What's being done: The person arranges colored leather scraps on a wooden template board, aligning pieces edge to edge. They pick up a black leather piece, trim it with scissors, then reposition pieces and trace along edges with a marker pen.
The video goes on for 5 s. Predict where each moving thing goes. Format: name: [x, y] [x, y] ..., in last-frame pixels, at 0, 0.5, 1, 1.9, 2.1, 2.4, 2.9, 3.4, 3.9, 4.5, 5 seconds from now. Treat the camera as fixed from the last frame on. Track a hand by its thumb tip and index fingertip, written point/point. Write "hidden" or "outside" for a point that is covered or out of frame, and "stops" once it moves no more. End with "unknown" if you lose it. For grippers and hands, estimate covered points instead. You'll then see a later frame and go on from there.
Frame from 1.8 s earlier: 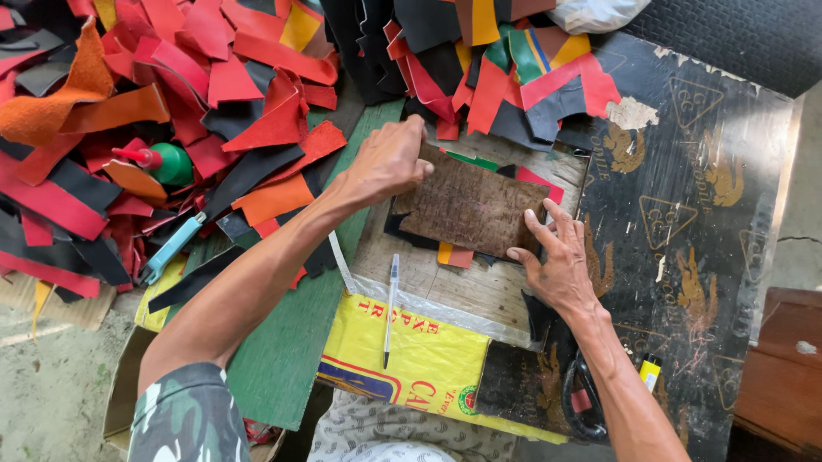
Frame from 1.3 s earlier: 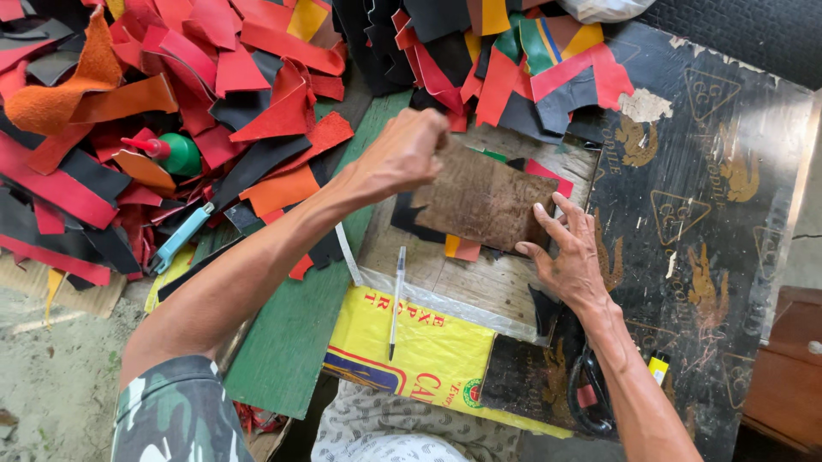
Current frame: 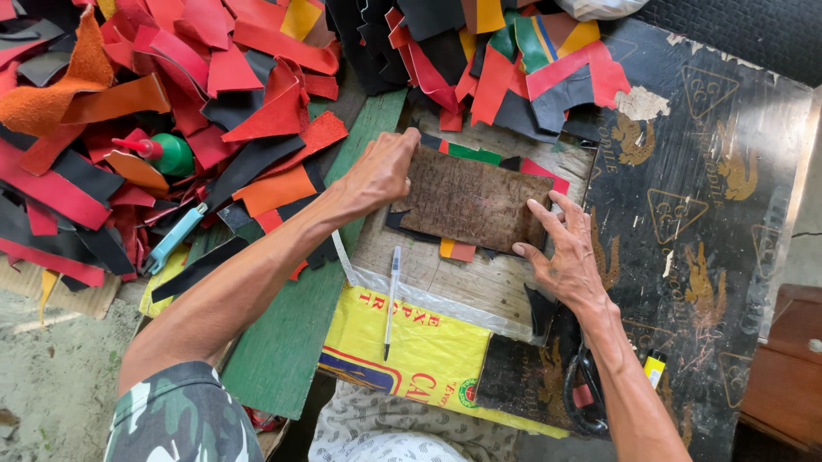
brown rectangular template: [475, 201] [473, 202] [473, 202] [453, 178] [441, 177] [469, 197] [466, 201] [465, 198] stops
left hand: [397, 170]/[403, 152] [397, 174]/[404, 154] [437, 203]/[448, 179] [428, 193]/[437, 144] [425, 190]/[435, 147] [434, 201]/[449, 161] [401, 209]/[408, 178] [381, 214]/[410, 173] [384, 211]/[412, 164] [383, 209]/[408, 159] [384, 205]/[410, 156]
right hand: [516, 250]/[529, 204] [514, 251]/[529, 205] [506, 250]/[525, 206] [477, 149]/[517, 88] [463, 137]/[499, 66] [521, 201]/[545, 143] [509, 237]/[515, 202] [510, 259]/[521, 208] [510, 254]/[522, 204] [510, 253]/[524, 200] [511, 248]/[525, 198]

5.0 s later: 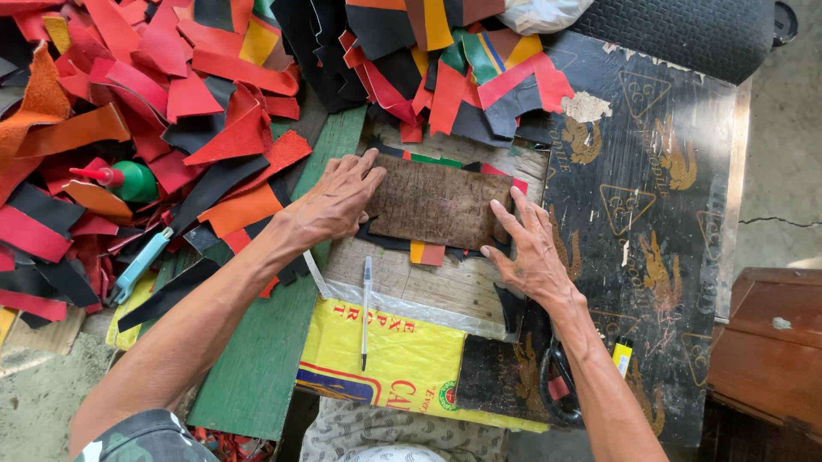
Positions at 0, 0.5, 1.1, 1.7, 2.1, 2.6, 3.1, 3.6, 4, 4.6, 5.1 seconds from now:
left hand: [358, 221]/[380, 171] [351, 198]/[383, 158] [421, 164]/[433, 118] [423, 157]/[432, 133] [384, 166]/[377, 155] [377, 165]/[379, 157] [371, 170]/[378, 161] [439, 219]/[447, 190] [442, 223]/[451, 189] [436, 225]/[450, 187] [441, 230]/[457, 195]
right hand: [485, 254]/[494, 204] [481, 236]/[495, 204] [484, 239]/[473, 202] [487, 239]/[477, 203] [488, 242]/[477, 206] [486, 243]/[473, 205] [484, 242]/[474, 207] [466, 242]/[469, 205] [463, 243]/[467, 205] [458, 241]/[462, 203] [465, 270]/[476, 241]

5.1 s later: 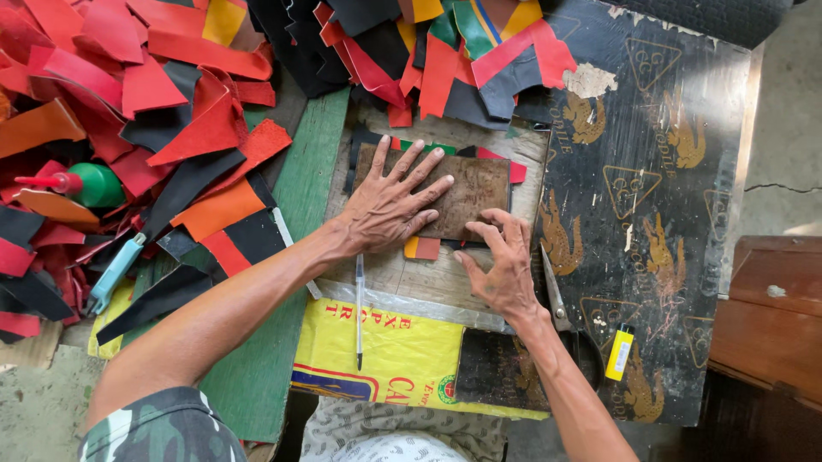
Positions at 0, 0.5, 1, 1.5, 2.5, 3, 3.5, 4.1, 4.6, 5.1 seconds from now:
left hand: [435, 216]/[450, 178] [432, 210]/[447, 175] [432, 212]/[449, 178] [433, 213]/[450, 180] [436, 220]/[455, 194] [436, 225]/[454, 194] [437, 229]/[453, 196] [438, 229]/[459, 195] stops
right hand: [461, 256]/[472, 226] [462, 256]/[469, 236] [463, 252]/[468, 237] [461, 251]/[467, 244] [503, 218]/[518, 180] [483, 243]/[481, 223] [462, 264]/[451, 246] [521, 218]/[525, 175] [491, 224]/[488, 189] [493, 231]/[481, 200]

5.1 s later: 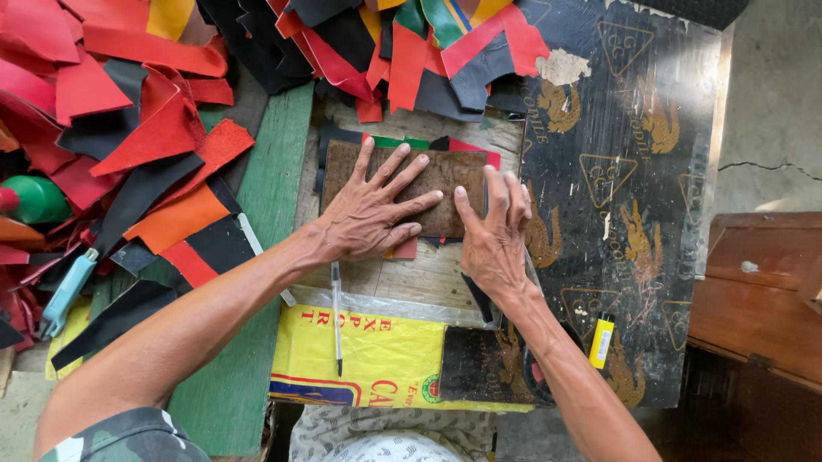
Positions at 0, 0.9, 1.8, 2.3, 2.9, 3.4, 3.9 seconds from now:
brown rectangular template: [406, 190] [409, 191] [414, 189] [415, 187] [415, 185] [421, 188] [429, 188]
left hand: [419, 228]/[440, 194] [420, 232]/[435, 181] [385, 187]/[405, 130] [338, 203]/[346, 151] [314, 162]/[332, 145] [356, 169]/[351, 135] [356, 173]/[366, 153]
right hand: [473, 225]/[459, 193] [434, 217]/[446, 169] [395, 216]/[417, 159] [394, 214]/[416, 158] [396, 212]/[410, 158] [401, 212]/[415, 160] [406, 212]/[420, 159]

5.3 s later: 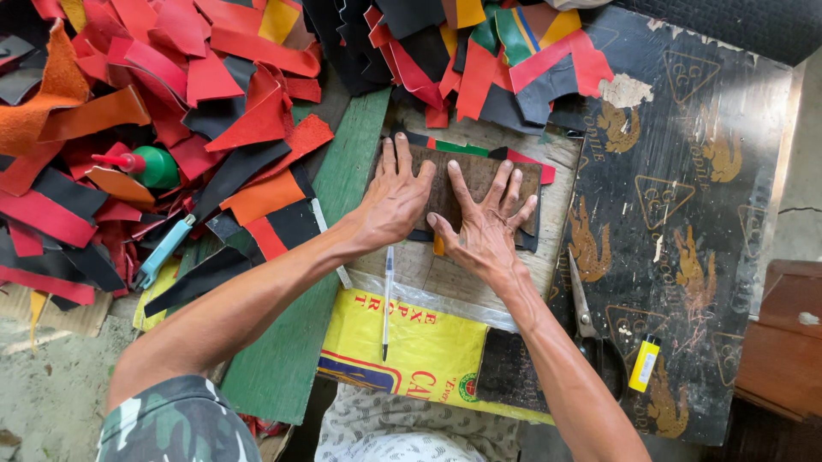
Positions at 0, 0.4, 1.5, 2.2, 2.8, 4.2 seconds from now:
brown rectangular template: [460, 193] [456, 192] [437, 187] [436, 188] [433, 186] [441, 187]
white ballpoint pen: [387, 303] [387, 301] [529, 209] [525, 228] [542, 203] [530, 232]
left hand: [414, 199]/[422, 165] [404, 295]/[384, 269] [497, 227]/[503, 209] [518, 222]/[527, 204] [517, 203]/[513, 207] [505, 231]/[503, 208]
right hand: [430, 218]/[455, 165] [426, 214]/[451, 161] [400, 212]/[431, 162] [396, 210]/[441, 158] [412, 208]/[433, 163] [406, 208]/[440, 160]

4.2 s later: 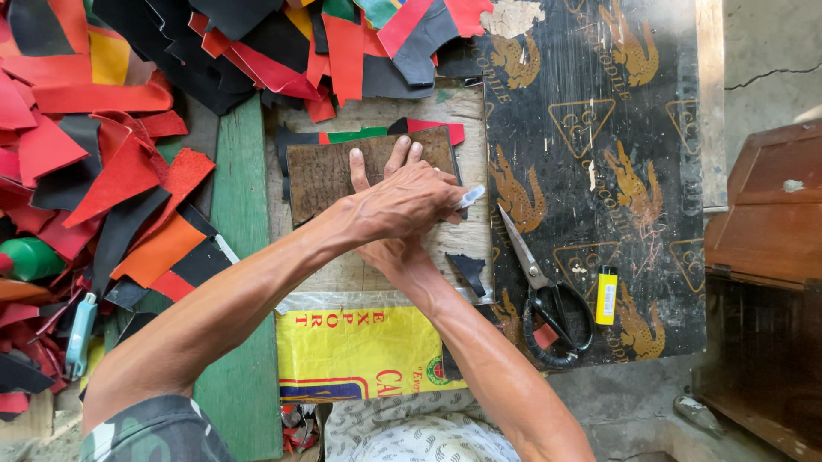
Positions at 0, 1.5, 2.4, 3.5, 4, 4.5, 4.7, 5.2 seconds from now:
white ballpoint pen: [462, 201] [445, 175] [466, 189] [452, 108] [465, 139] [454, 111] [450, 98] [454, 98]
left hand: [450, 203]/[443, 180] [433, 198]/[439, 191] [449, 198]/[451, 193] [454, 142]/[447, 134] [466, 175]/[467, 173] [457, 146]/[454, 142] [455, 129]/[450, 123] [453, 126]/[448, 119]
right hand: [343, 210]/[356, 154] [341, 210]/[361, 155] [347, 202]/[357, 151] [350, 212]/[364, 158] [351, 208]/[356, 153] [349, 212]/[360, 157] [354, 212]/[367, 164] [355, 214]/[371, 168]

